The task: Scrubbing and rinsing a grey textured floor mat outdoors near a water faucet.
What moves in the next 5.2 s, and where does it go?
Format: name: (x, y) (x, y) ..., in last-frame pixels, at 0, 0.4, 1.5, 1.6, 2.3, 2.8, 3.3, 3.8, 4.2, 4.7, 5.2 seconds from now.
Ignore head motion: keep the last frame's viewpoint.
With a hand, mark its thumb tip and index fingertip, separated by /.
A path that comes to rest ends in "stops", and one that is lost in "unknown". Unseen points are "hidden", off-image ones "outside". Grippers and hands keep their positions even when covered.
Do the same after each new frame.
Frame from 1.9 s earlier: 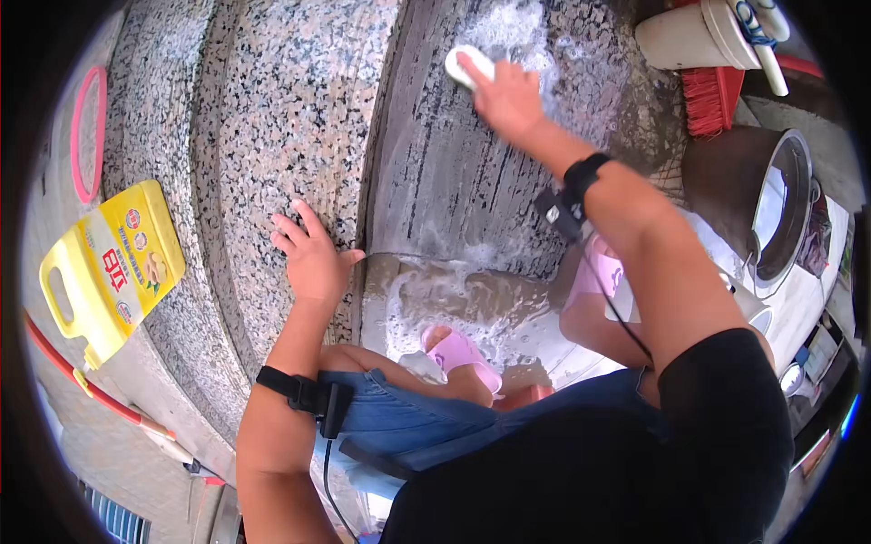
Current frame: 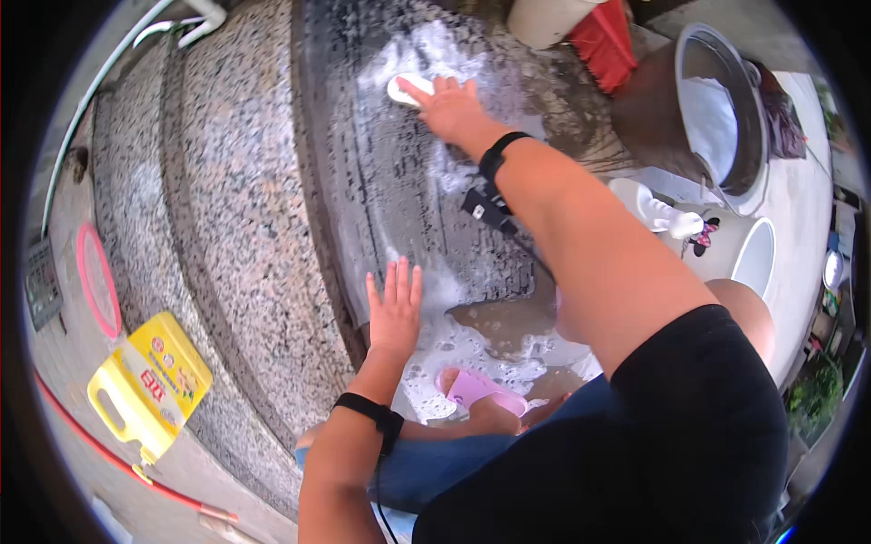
grey textured floor mat: (422, 170) (315, 205) (428, 241) (426, 241) (412, 186) (398, 156) (411, 143) (413, 153) (391, 142) (386, 143) (414, 146)
white scrub brush: (411, 90) (310, 146) (440, 255) (439, 235) (457, 68) (458, 65) (462, 57) (432, 86) (459, 41) (461, 46) (484, 93)
left hand: (414, 318)/(414, 268) (371, 341)/(370, 312) (441, 396)/(441, 396) (437, 395)/(438, 394) (428, 347)/(429, 347) (422, 326)/(426, 326) (422, 307)/(426, 306) (424, 287)/(423, 290) (411, 292)/(406, 293) (406, 287)/(398, 283) (422, 301)/(414, 299)
right hand: (429, 110)/(400, 80) (325, 168)/(299, 142) (460, 249)/(425, 245) (461, 229)/(425, 226) (474, 104)/(443, 80) (474, 102)/(444, 78) (476, 93)/(443, 72) (455, 112)/(418, 98) (477, 72)/(441, 52) (478, 81)/(449, 55) (495, 127)/(465, 104)

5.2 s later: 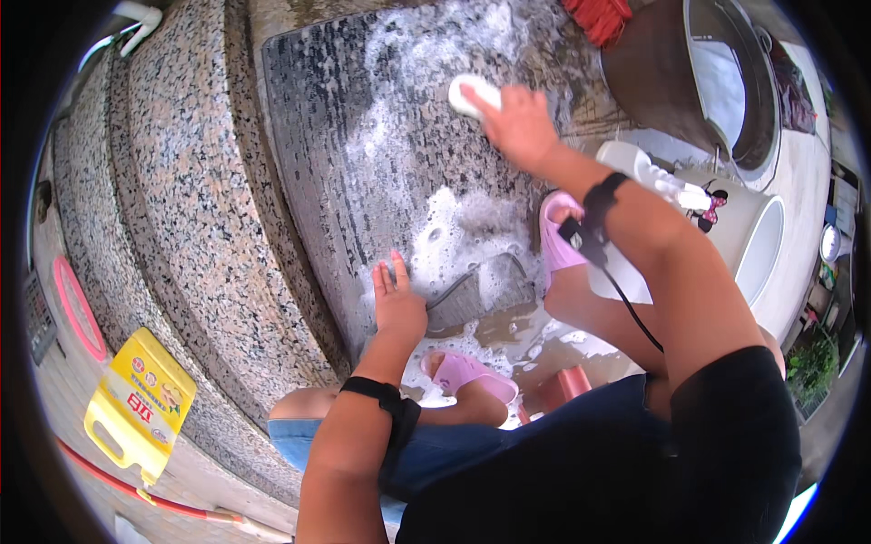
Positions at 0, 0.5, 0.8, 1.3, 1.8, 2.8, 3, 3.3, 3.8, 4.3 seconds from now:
grey textured floor mat: (406, 150) (448, 177) (456, 177) (468, 183) (471, 185) (477, 181) (476, 186) (478, 180) (478, 181) (478, 188)
white scrub brush: (475, 95) (453, 93) (419, 66) (400, 62) (461, 23) (576, 47) (554, 202) (590, 107) (575, 139) (525, 163)
left hand: (417, 304)/(409, 303) (430, 315)/(422, 307) (443, 322)/(435, 313) (451, 326)/(445, 320) (451, 326)/(446, 315) stops
right hand: (486, 129)/(456, 107) (463, 126)/(434, 101) (445, 92)/(412, 79) (428, 94)/(395, 80) (468, 65)/(441, 40) (579, 82)/(568, 47) (573, 198)/(547, 176) (588, 146)/(581, 109) (581, 176)/(568, 141) (534, 193)/(521, 160)

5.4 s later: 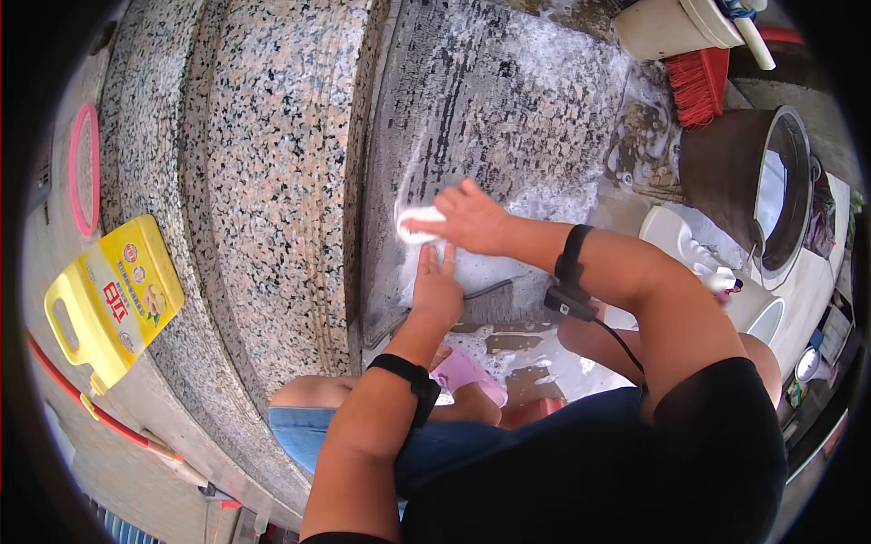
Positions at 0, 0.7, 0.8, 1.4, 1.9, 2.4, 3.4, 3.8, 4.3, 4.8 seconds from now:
grey textured floor mat: (476, 150) (480, 162) (485, 155) (485, 149) (491, 152) (486, 169) (485, 185) (482, 196) (492, 177) (502, 171)
white scrub brush: (422, 224) (458, 56) (487, 41) (555, 134) (558, 187) (529, 227) (477, 253) (491, 165) (530, 232) (532, 245)
left hand: (455, 294)/(450, 290) (457, 291)/(451, 288) (458, 289)/(452, 287) (454, 289)/(444, 282) (448, 288)/(439, 285) (451, 333)/(447, 335) (461, 355)/(455, 360) (457, 350)/(453, 352) (455, 343)/(454, 347) (461, 342)/(460, 346)
right hand: (449, 214)/(418, 211) (481, 89)/(445, 66) (500, 74)/(473, 40) (564, 167)/(547, 134) (568, 217)/(546, 189) (549, 244)/(522, 226) (501, 256)/(470, 249) (505, 197)/(480, 168) (554, 250)/(530, 228) (560, 243)/(534, 231)

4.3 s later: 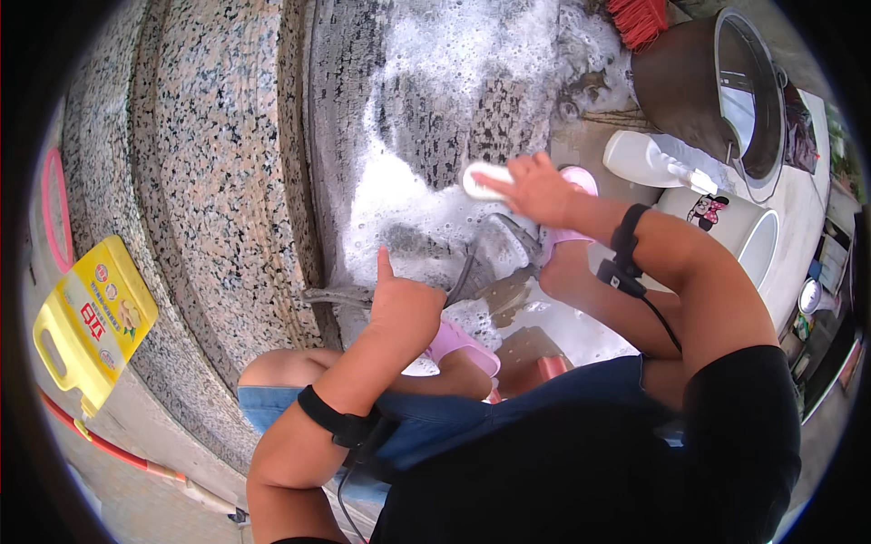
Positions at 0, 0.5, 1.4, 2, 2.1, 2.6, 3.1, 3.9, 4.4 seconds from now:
grey textured floor mat: (433, 129) (441, 120) (407, 151) (403, 153) (410, 130) (414, 133) (414, 127) (422, 172) (405, 115)
white scrub brush: (487, 181) (492, 193) (347, 83) (343, 96) (353, 218) (378, 124) (407, 162) (360, 156) outside
left hand: (425, 307)/(426, 313) (429, 304)/(431, 309) (437, 318)/(441, 318) (434, 313)/(438, 314) (431, 312)/(435, 313) (432, 307)/(435, 309) (438, 306)/(438, 309) (435, 312)/(435, 312) (393, 204)/(402, 199)
right hand: (517, 197)/(486, 177) (522, 188)/(490, 179) (378, 113)/(340, 96) (373, 122)/(338, 103) (380, 193)/(342, 197) (406, 118)/(373, 94) (438, 171)/(399, 160) (399, 151)/(356, 157) (516, 12)/outside

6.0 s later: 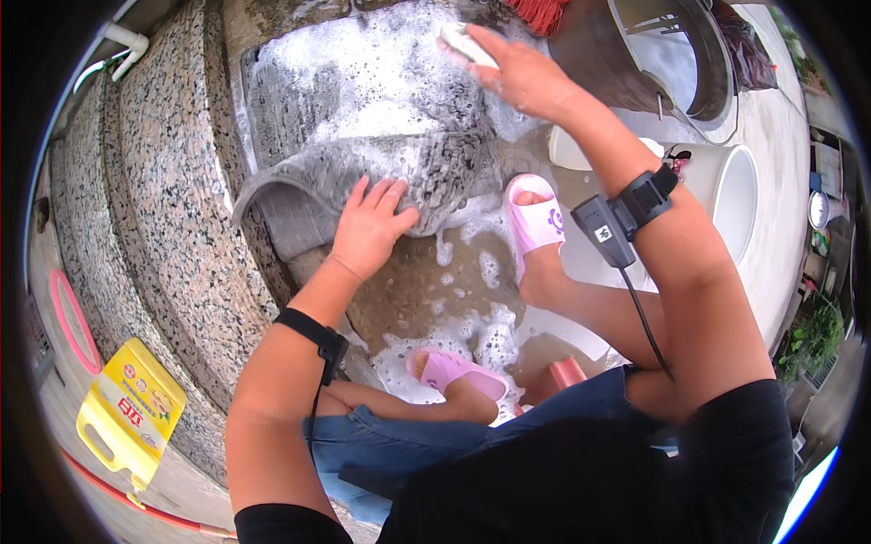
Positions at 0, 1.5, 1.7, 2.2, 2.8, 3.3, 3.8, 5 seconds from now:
grey textured floor mat: (374, 129) (378, 119) (386, 83) outside (615, 88) hidden hidden outside
white scrub brush: (467, 46) (526, 83) stops
left hand: (400, 217)/(408, 214) (356, 342)/(384, 311) (283, 421)/(304, 370) unknown
right hand: (477, 71)/(472, 29) (518, 150)/(530, 142) (552, 218)/(547, 216) (565, 40)/(467, 129) (594, 185)/(564, 210) unknown

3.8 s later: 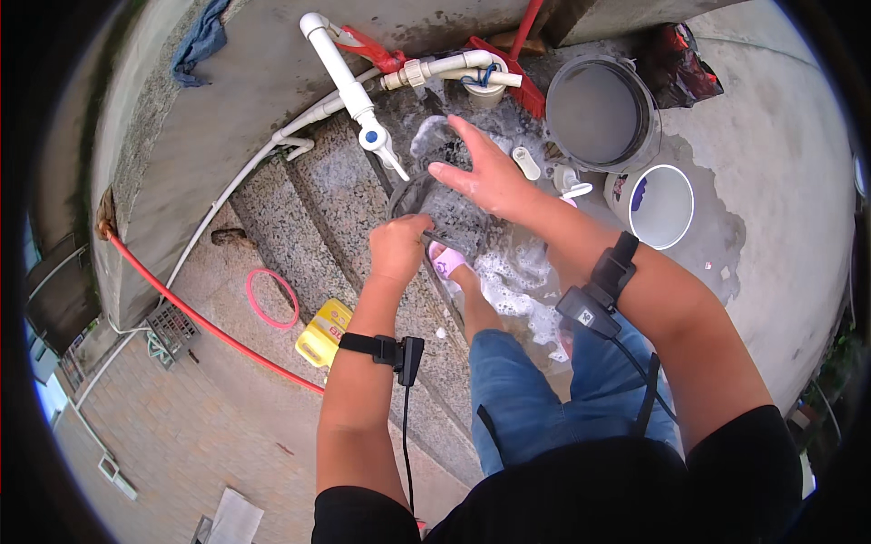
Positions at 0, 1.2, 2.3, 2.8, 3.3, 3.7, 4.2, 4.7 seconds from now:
grey textured floor mat: (438, 184) (434, 182) (422, 180) (435, 169) (443, 163) (434, 165) (433, 185) (443, 176)
white faucet handle with blue cap: (376, 143) (383, 134) (389, 130) stops
left hand: (412, 232)/(428, 224) (396, 188)/(410, 173) (385, 185)/(390, 171) (391, 203)/(394, 189) (417, 176)/(419, 177) (392, 198)/(401, 199) (406, 209)/(404, 205) (421, 200)/(414, 201)
right hand: (437, 173)/(459, 122) (423, 131)/(393, 120) (418, 211)/(421, 221) (420, 181)/(443, 187) (420, 188)/(436, 188) (399, 200)/(416, 198) (460, 200)/(471, 192) (469, 198)/(476, 178)

